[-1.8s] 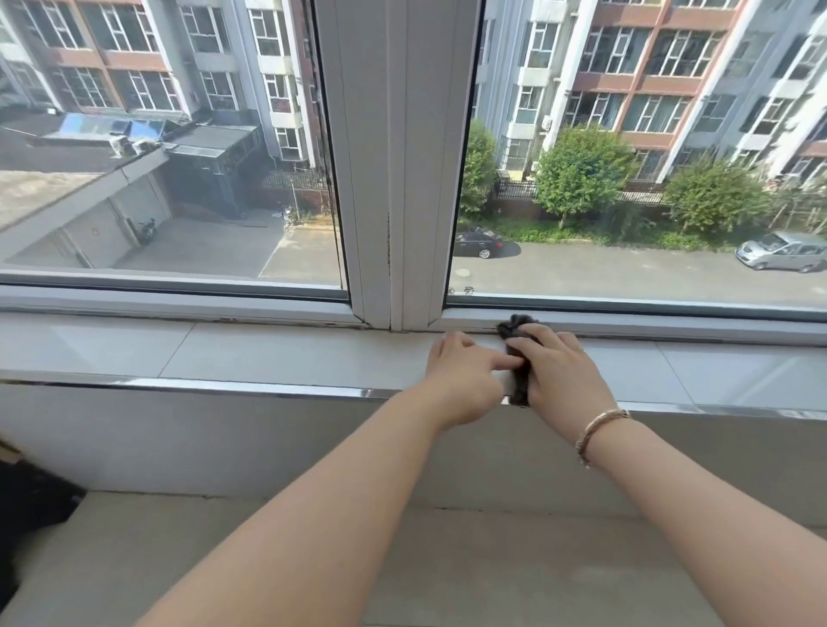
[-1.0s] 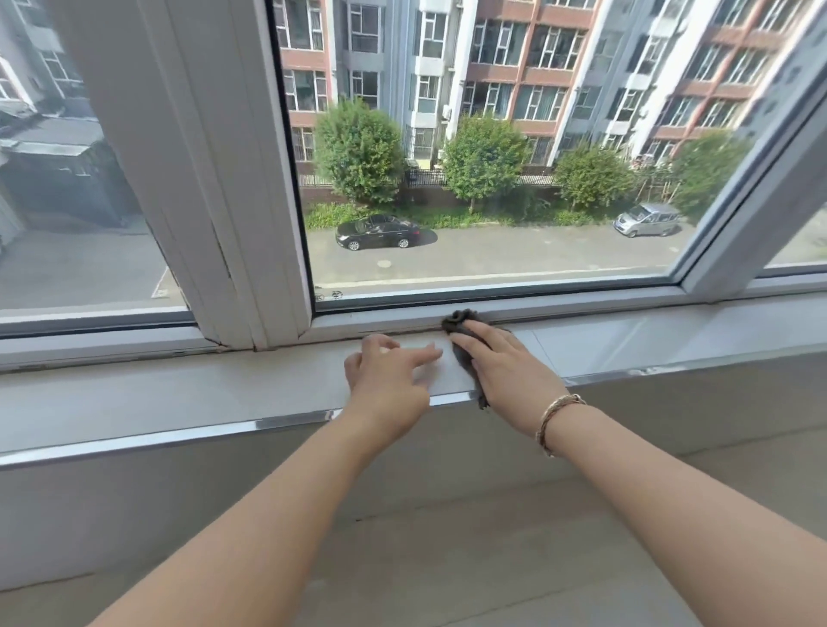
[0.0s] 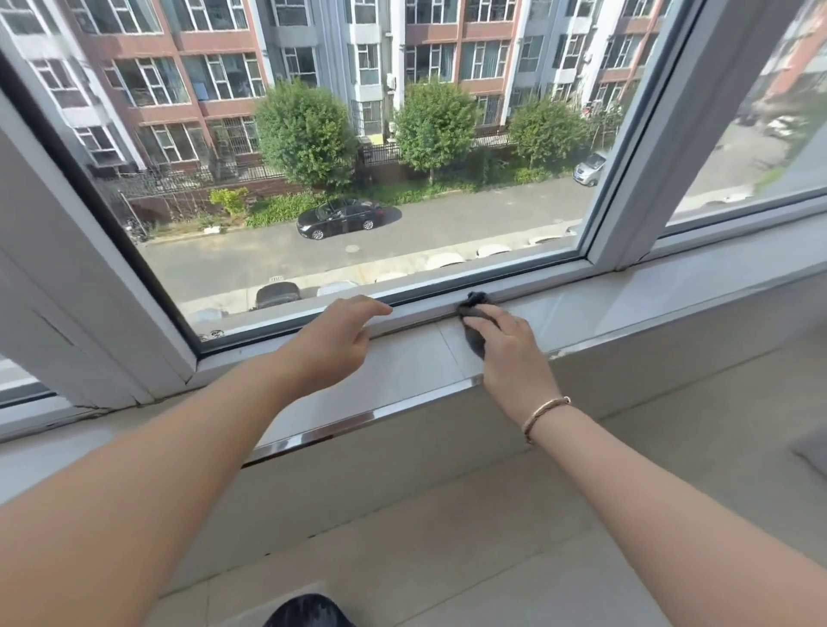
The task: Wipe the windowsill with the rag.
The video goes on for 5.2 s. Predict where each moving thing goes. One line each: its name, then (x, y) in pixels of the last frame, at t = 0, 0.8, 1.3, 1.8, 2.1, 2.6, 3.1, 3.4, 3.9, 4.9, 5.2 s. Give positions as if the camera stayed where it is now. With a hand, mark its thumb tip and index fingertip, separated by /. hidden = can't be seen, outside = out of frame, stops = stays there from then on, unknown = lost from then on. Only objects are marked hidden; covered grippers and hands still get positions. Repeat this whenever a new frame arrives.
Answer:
dark gray rag: (474, 323) (544, 301) (552, 298) (574, 296) (631, 279) (602, 281) (684, 276) (768, 285) (788, 293) outside outside
left hand: (361, 326)/(390, 308) (440, 307)/(475, 292) (514, 285)/(546, 272) (523, 292)/(554, 273) (513, 293)/(557, 270) (513, 291)/(559, 269) (520, 286)/(560, 271) (530, 283)/(562, 267) (649, 251)/(687, 234) (809, 204)/(822, 204) (826, 201)/outside
right hand: (494, 355)/(467, 318) (557, 335)/(536, 299) (569, 323)/(543, 292) (583, 326)/(559, 291) (636, 318)/(617, 274) (617, 308)/(589, 271) (680, 307)/(675, 272) (777, 309)/(757, 279) (815, 273)/(818, 259) outside outside

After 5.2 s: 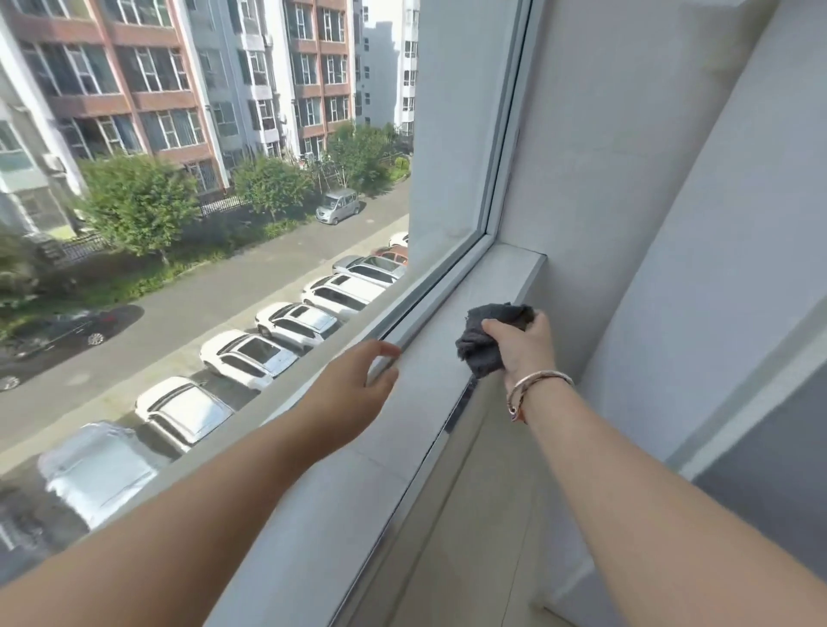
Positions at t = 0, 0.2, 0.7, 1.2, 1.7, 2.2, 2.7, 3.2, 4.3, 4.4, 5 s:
dark gray rag: (490, 336) (495, 314) (480, 319) (541, 254) (519, 238) (508, 241) (503, 239) (504, 240) (517, 240) (520, 240) (500, 250)
left hand: (394, 364)/(402, 345) (414, 360)/(412, 337) (408, 357)/(412, 329) (473, 286)/(477, 259) (479, 266)/(476, 269) (473, 261)/(481, 244) (474, 262)/(483, 245) (471, 263)/(481, 260) (472, 259)/(482, 238) stops
right hand: (482, 323)/(506, 306) (500, 312)/(511, 292) (474, 324)/(480, 302) (557, 260)/(550, 237) (533, 242)/(528, 225) (516, 246)/(510, 235) (512, 243)/(499, 240) (513, 243)/(498, 238) (518, 239)/(518, 234) (519, 245)/(528, 229) (507, 254)/(492, 241)

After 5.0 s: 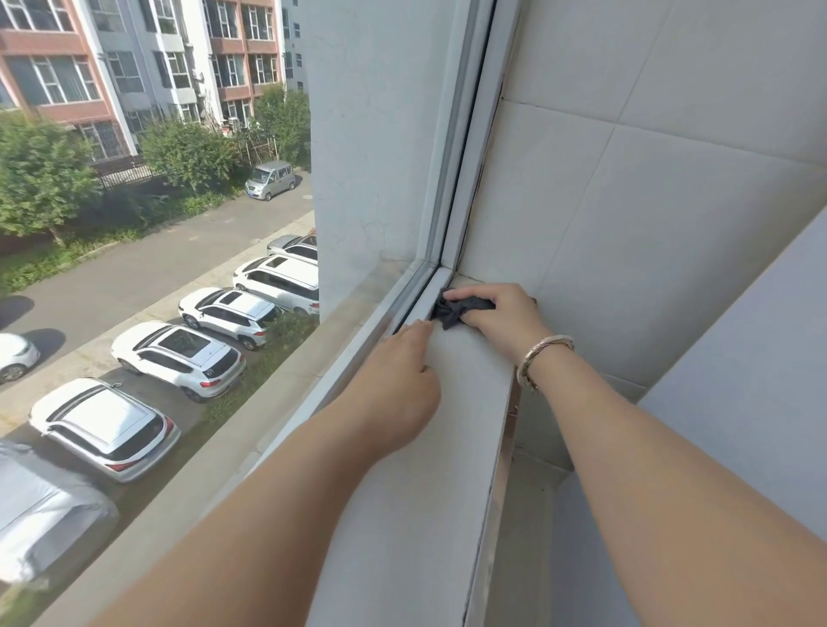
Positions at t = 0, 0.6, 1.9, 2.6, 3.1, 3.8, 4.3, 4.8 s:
dark gray rag: (459, 309) (514, 296) (445, 360) (487, 389) (456, 482) (423, 491) outside outside
left hand: (412, 360)/(436, 314) (408, 363)/(430, 305) (411, 391)/(429, 345) (323, 538)/(365, 427) (332, 546)/(373, 432) outside outside unknown
right hand: (472, 317)/(445, 294) (529, 303)/(519, 284) (429, 372)/(408, 355) (494, 400)/(472, 365) (486, 491)/(437, 458) (448, 504)/(409, 460) outside outside

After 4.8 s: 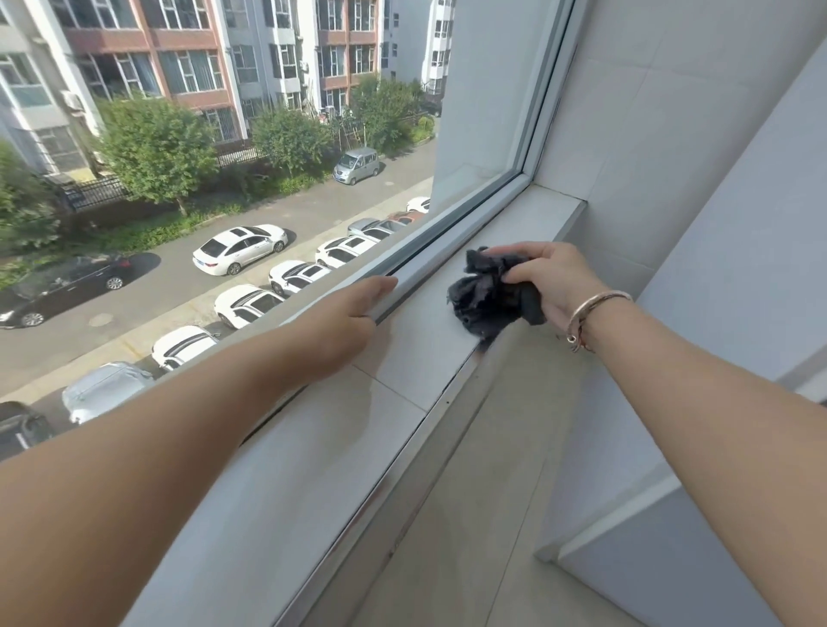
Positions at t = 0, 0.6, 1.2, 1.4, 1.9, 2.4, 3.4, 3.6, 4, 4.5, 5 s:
dark gray rag: (491, 295) (442, 346) (396, 444) (350, 357) (203, 626) (171, 541) (548, 367) (544, 312) (580, 256) (578, 231) (548, 278)
left hand: (354, 327)/(395, 279) (358, 323)/(398, 279) (223, 409)/(282, 339) (176, 431)/(244, 360) (130, 468)/(212, 391) (29, 572)/(153, 445) (408, 332)/(458, 301) (479, 273)/(511, 250) (517, 226)/(544, 196) (516, 217)/(533, 195) (527, 225)/(547, 209)
right hand: (510, 282)/(487, 255) (458, 353)/(431, 331) (391, 425)/(364, 406) (361, 352)/(348, 334) (234, 588)/outside (185, 528)/(146, 524) (553, 358)/(562, 346) (556, 306)/(565, 295) (587, 255)/(599, 243) (564, 243)/(566, 223) (540, 286)/(539, 262)

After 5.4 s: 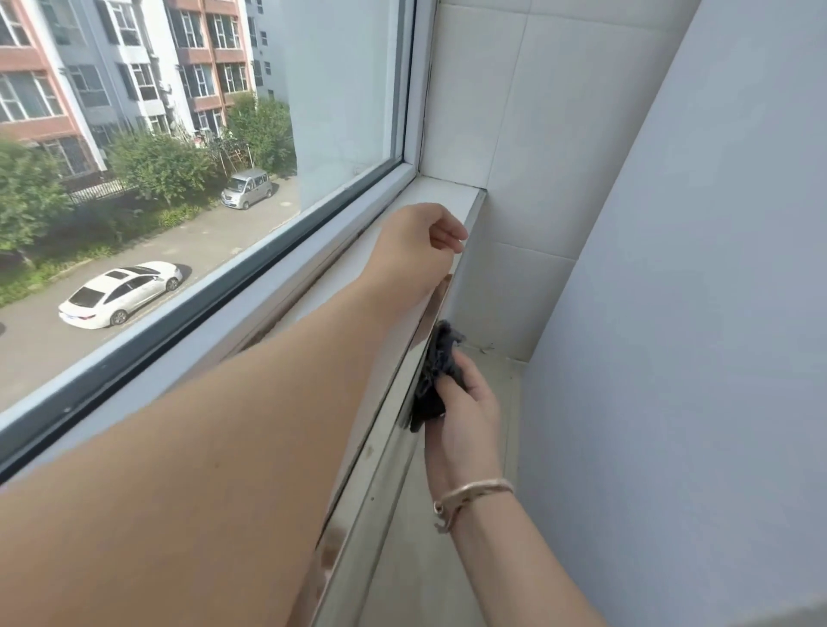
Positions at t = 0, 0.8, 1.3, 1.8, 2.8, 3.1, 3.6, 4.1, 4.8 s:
dark gray rag: (435, 375) (391, 437) (351, 576) outside hidden hidden hidden hidden hidden
left hand: (429, 251)/(463, 240) (360, 435)/(395, 398) (333, 516)/(381, 476) outside unknown
right hand: (433, 384)/(433, 346) (395, 447)/(399, 393) (364, 584)/(370, 516) outside unknown

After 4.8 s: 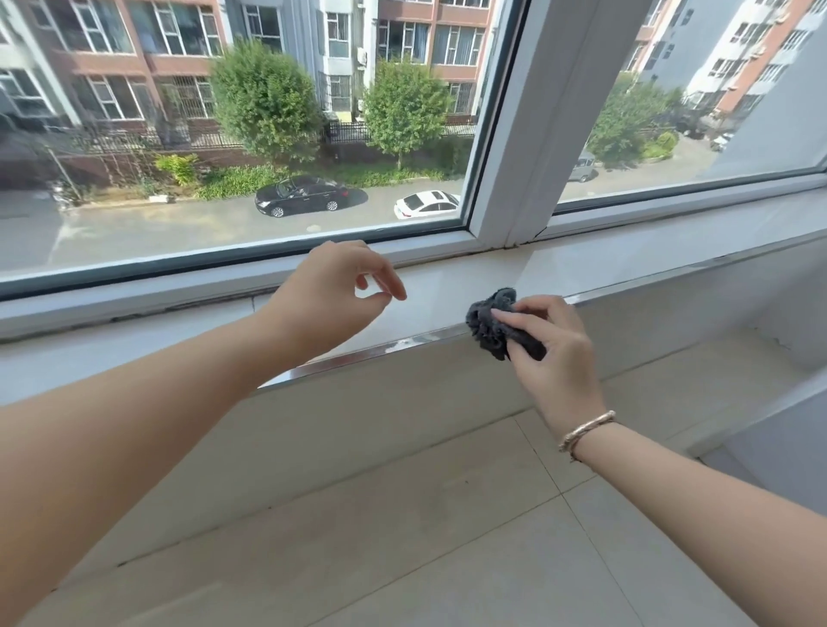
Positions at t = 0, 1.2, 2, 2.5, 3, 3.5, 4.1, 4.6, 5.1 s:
dark gray rag: (499, 326) outside outside outside (243, 426) (355, 390) outside outside hidden
left hand: (388, 290)/(407, 296) outside outside outside outside (30, 491)/(44, 483) outside unknown
right hand: (514, 339)/(496, 312) outside (41, 518)/(47, 525) outside (304, 409)/(316, 414) (383, 428)/(392, 430) (47, 498)/(60, 509) outside unknown

